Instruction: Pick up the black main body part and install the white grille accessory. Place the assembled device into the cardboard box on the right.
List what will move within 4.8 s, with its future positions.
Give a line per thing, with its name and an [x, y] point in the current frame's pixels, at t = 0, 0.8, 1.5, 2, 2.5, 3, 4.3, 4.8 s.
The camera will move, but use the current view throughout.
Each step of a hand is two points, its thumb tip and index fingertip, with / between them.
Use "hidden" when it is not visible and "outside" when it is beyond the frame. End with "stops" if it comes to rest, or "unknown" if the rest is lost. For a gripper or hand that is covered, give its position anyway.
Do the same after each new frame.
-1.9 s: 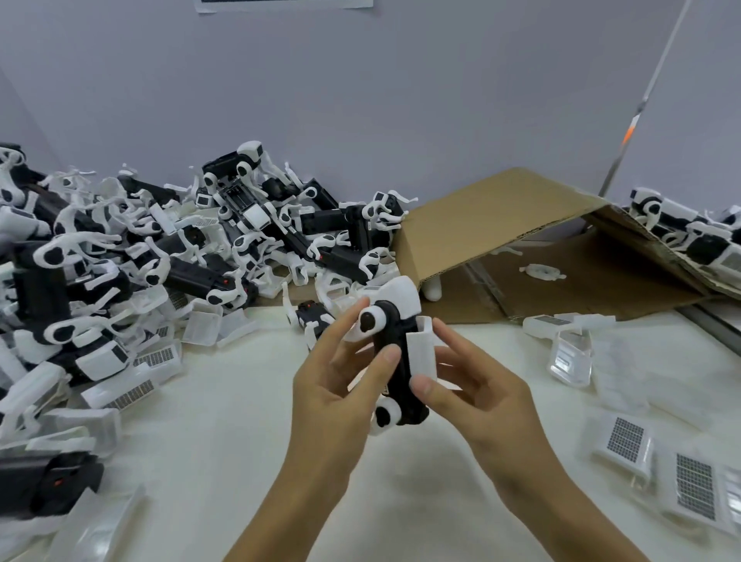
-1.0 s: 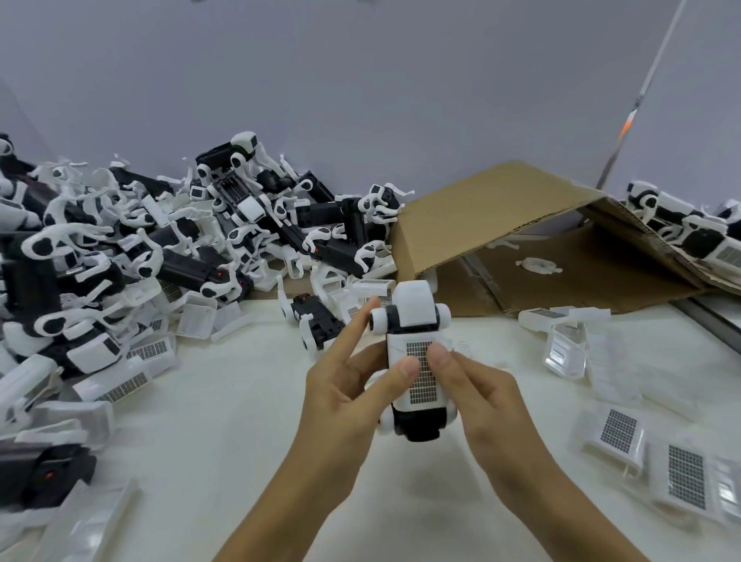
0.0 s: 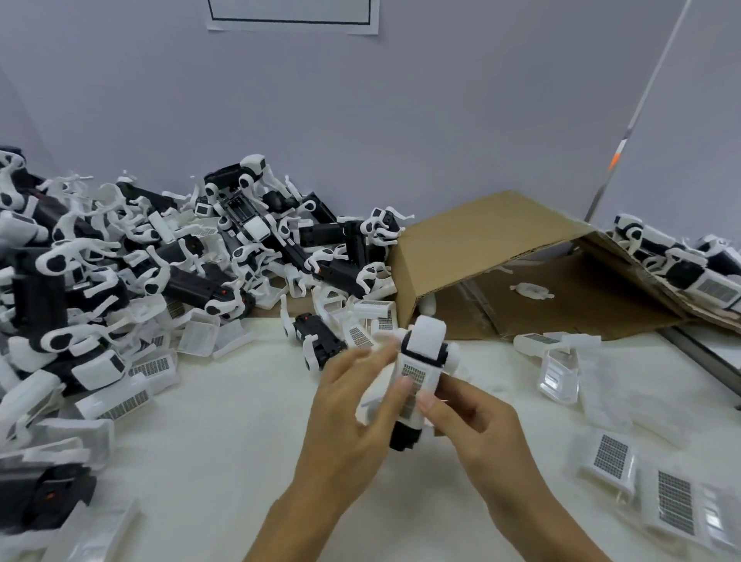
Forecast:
black and white robot dog body: [415, 382] [515, 292] hidden hidden hidden hidden hidden hidden
white grille cover: [413, 388] [513, 279] hidden hidden hidden hidden hidden hidden
black and white robot dog body: [317, 340] [313, 354] [348, 349] [409, 371] [413, 359] [397, 372] [414, 397] [376, 382]
left hand: [404, 370]/[397, 331] [321, 364]/[322, 360] [294, 328]/[318, 349] [350, 354]/[361, 363] [403, 364]/[378, 376] [415, 393]/[406, 357] [417, 410]/[395, 367] [355, 357]/[403, 357]
right hand: [419, 395]/[406, 373] [492, 310]/[487, 319] [426, 378]/[419, 287] [382, 430]/[433, 378] [393, 409]/[405, 401] [375, 436]/[398, 361] [485, 342]/[423, 400] [377, 504]/[374, 403]

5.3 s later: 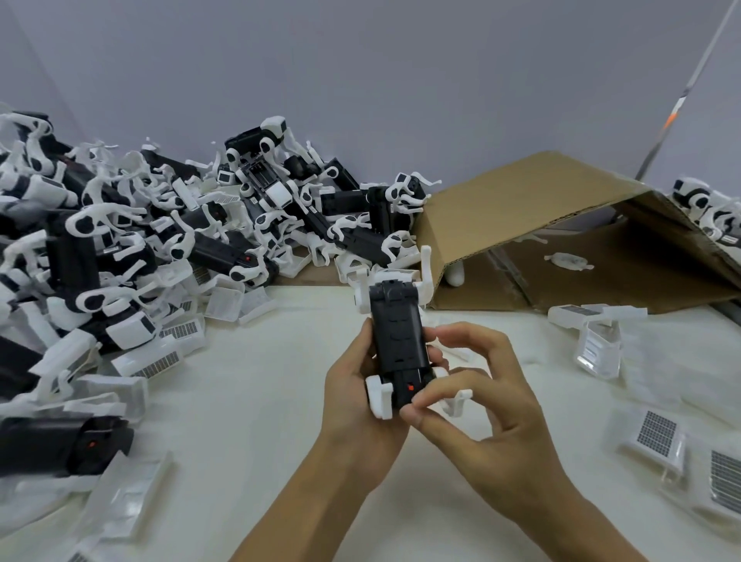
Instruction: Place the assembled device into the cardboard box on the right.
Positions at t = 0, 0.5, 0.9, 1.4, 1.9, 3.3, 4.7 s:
black and white robot dog body: [399, 340] [398, 340] [394, 343] [393, 316] [470, 330] [451, 320] [437, 327]
white grille cover: [412, 309] [412, 309] [412, 309] [412, 309] [412, 309] [423, 332] [422, 347]
left hand: [381, 314]/[437, 324] [376, 316]/[428, 324] [380, 325]/[424, 327] [377, 295]/[382, 307] [407, 356]/[409, 312] [434, 338]/[407, 296] [451, 345]/[425, 326]
right hand: [404, 413]/[412, 398] [402, 414]/[401, 386] [392, 423]/[402, 350] [428, 375]/[430, 318] [447, 361]/[447, 339] [452, 351]/[458, 316] [433, 363]/[443, 318]

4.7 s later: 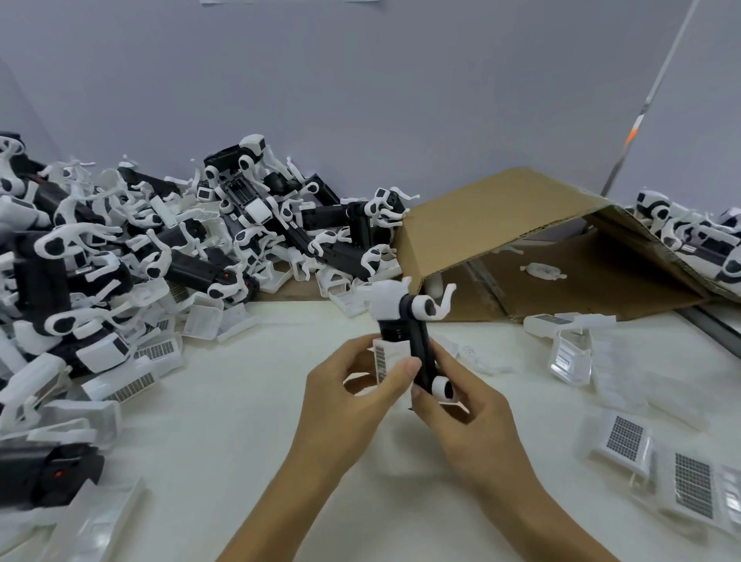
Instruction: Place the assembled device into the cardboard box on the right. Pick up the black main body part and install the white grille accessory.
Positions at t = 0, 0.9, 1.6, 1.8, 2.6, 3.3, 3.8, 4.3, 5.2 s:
black and white robot dog body: [411, 342] [424, 360] [403, 347] [411, 352] [411, 358] [424, 358] [431, 365] [414, 355] [433, 366]
white grille cover: [391, 364] [420, 381] [414, 367] [423, 371] [420, 371] [426, 371] [434, 372] [416, 360] [432, 359]
left hand: [424, 359]/[400, 341] [440, 387]/[413, 340] [436, 377]/[409, 329] [439, 373]/[420, 335] [438, 378]/[430, 339] [427, 356]/[432, 331] [431, 363]/[436, 339] [404, 347]/[410, 327] [160, 349]/[155, 335]
right hand: [408, 377]/[416, 333] [449, 363]/[434, 341] [424, 367]/[435, 338] [431, 375]/[444, 339] [430, 362]/[442, 342] [450, 362]/[420, 348] [456, 357]/[425, 365] [428, 377]/[421, 346] [429, 370]/[436, 363]

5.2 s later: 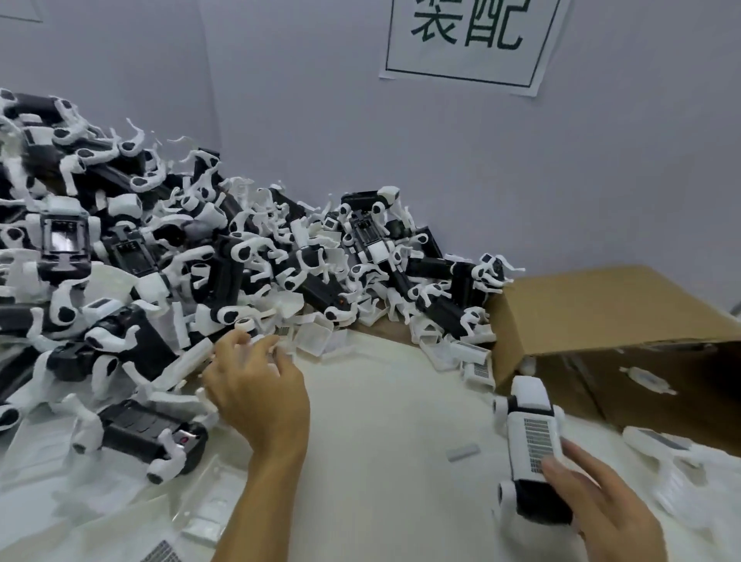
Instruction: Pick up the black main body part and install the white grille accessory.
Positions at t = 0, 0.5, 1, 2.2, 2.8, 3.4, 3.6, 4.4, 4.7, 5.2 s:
black and white robot dog body: [535, 452] [664, 381] outside stops
black and white robot dog body: [237, 345] hidden hidden [522, 425] [518, 447] [534, 463] [499, 413] [495, 436] [493, 434] [487, 430]

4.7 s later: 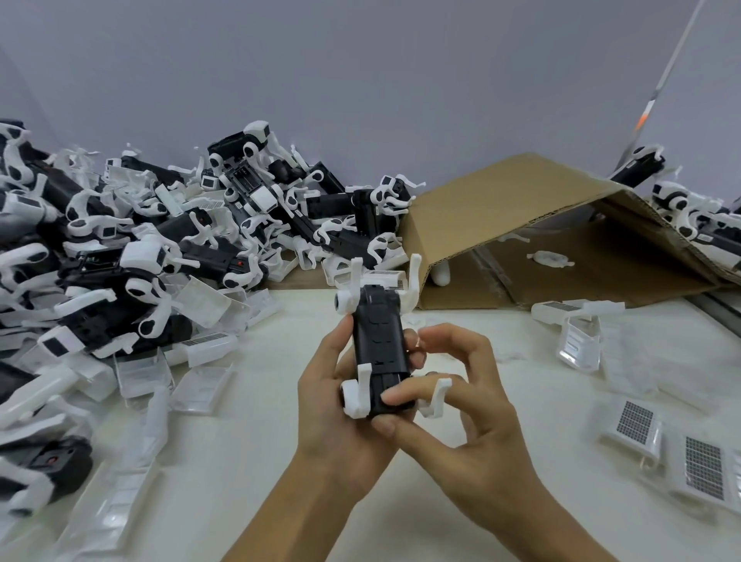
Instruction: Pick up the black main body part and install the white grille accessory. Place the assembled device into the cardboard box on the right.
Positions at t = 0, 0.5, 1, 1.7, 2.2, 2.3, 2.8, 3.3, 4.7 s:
black and white robot dog body: [380, 345] [374, 343] [359, 336] [337, 324] [403, 341] [405, 340] [406, 342] [426, 350] [544, 292]
white grille cover: hidden hidden hidden [439, 360] [420, 339] [422, 338] [415, 352] [428, 356] [537, 274]
black and white robot dog body: [113, 267] [113, 267] [113, 267] [113, 267] [113, 267] [113, 267] [113, 267] [113, 267] [202, 275]
left hand: [367, 313]/[421, 330] [361, 313]/[414, 332] [342, 326]/[392, 311] [336, 316]/[313, 269] [418, 352]/[402, 285] [419, 355]/[378, 270] [419, 350]/[391, 297] [432, 349]/[408, 300] [236, 279]/[207, 263]
right hand: [374, 423]/[382, 394] [379, 420]/[385, 410] [399, 371]/[387, 343] [441, 364]/[432, 346] [437, 350]/[431, 331] [426, 347]/[427, 328] [427, 346]/[423, 331] [437, 347]/[412, 338] [546, 276]/[522, 282]

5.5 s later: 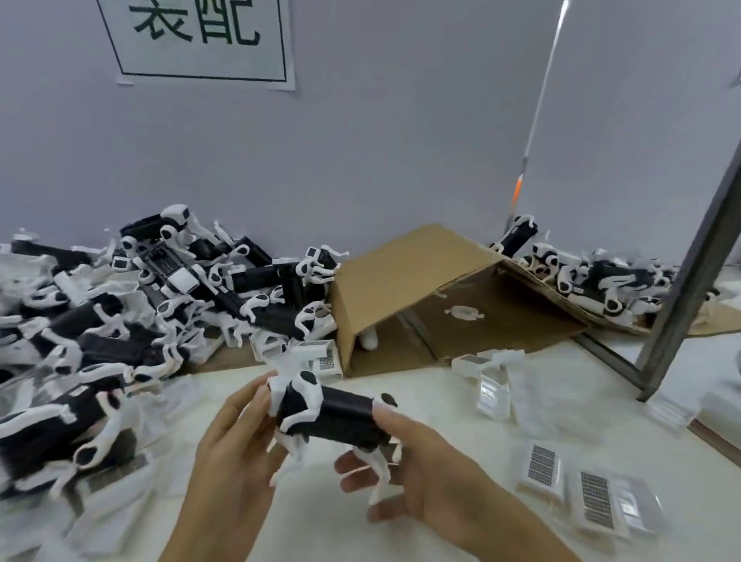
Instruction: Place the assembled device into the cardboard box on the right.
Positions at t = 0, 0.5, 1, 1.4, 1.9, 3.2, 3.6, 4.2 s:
black and white robot dog body: [330, 415] [341, 409] [337, 413] [365, 453] [365, 446] [321, 433] [317, 427] [343, 445]
left hand: [265, 393]/[281, 371] [327, 414]/[346, 404] [373, 438]/[362, 411] [318, 499]/[348, 419] [371, 469]/[350, 427] [304, 415]/[342, 403] [300, 406]/[335, 396] [333, 413]/[345, 404]
right hand: [371, 404]/[344, 430] [343, 473]/[359, 424] [340, 493]/[371, 391] [331, 499]/[378, 427] [413, 403]/[380, 434] [323, 509]/[324, 460] [327, 503]/[333, 480] [360, 449]/[342, 425]

